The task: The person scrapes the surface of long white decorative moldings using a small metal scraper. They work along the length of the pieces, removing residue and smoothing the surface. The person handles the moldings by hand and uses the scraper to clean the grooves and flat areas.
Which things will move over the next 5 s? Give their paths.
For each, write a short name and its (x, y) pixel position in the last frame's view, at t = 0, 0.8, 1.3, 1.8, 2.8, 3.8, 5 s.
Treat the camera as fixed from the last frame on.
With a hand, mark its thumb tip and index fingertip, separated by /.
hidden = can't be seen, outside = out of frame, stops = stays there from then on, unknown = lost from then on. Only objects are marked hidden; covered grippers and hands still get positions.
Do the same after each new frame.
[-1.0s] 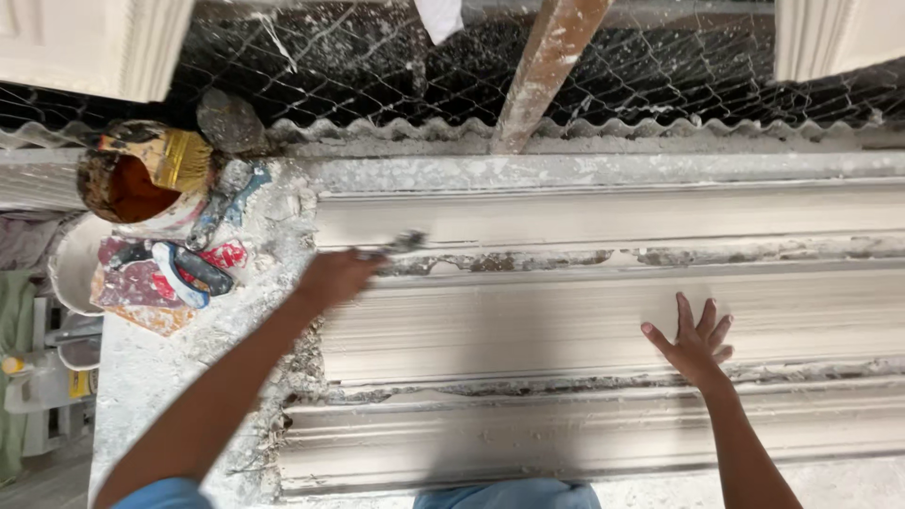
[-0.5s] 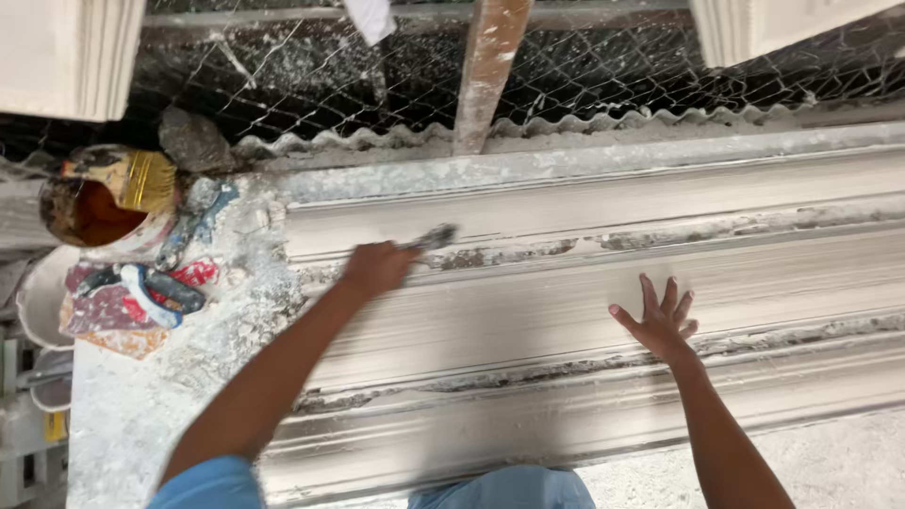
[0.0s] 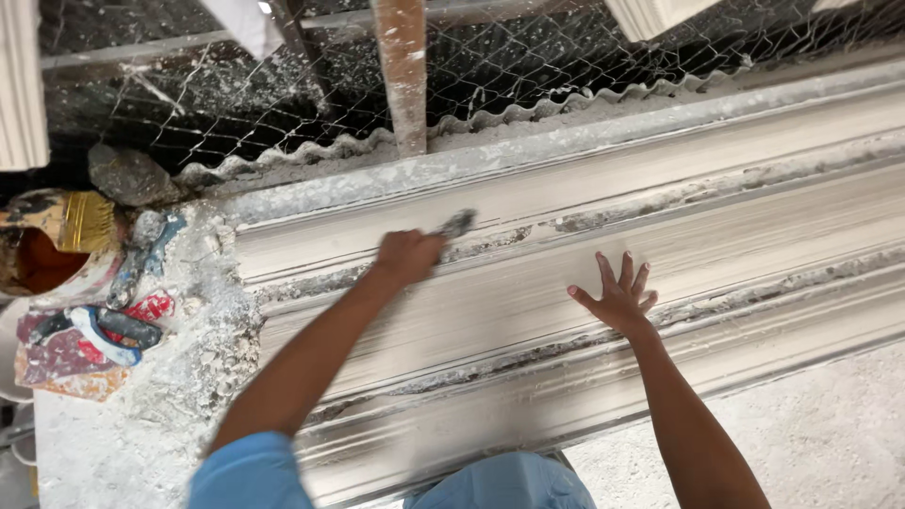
small metal scraper: (454, 228) (470, 221) (548, 205) (550, 200) (692, 169) (744, 163) (748, 161)
left hand: (429, 258)/(436, 253) (454, 249)/(465, 233) (536, 233)/(541, 220) (538, 223)/(542, 214) (682, 182)/(683, 178) (721, 186)/(731, 176) (743, 179)/(733, 176)
right hand: (563, 291)/(594, 253) (722, 231)/(743, 208) (727, 221)/(734, 205) (792, 229)/(793, 210) (852, 168)/(855, 145) (855, 170)/(861, 145) outside

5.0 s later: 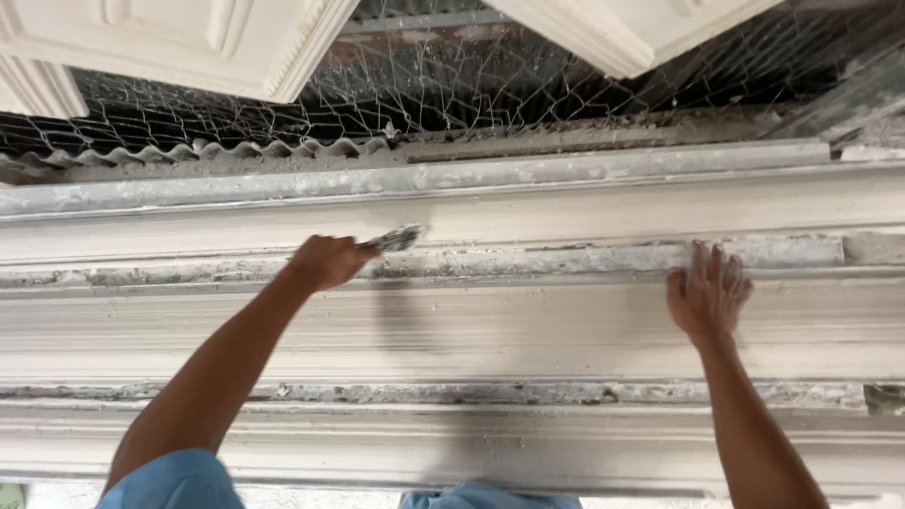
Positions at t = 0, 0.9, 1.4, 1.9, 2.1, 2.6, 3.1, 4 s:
small metal scraper: (393, 240) (448, 240) (480, 241) (563, 234) (573, 233) (568, 226) (666, 225) (791, 226)
left hand: (362, 261)/(375, 253) (422, 260)/(436, 251) (455, 259)/(474, 251) (532, 252)/(544, 247) (548, 253)/(560, 247) (546, 248)/(550, 248) (639, 244)/(647, 243) (769, 249)/(765, 252)
right hand: (670, 265)/(691, 236) (667, 270)/(687, 238) (668, 273)/(688, 241) (667, 269)/(698, 241) (663, 270)/(690, 245) (750, 292)/(756, 272) outside (874, 243)/outside

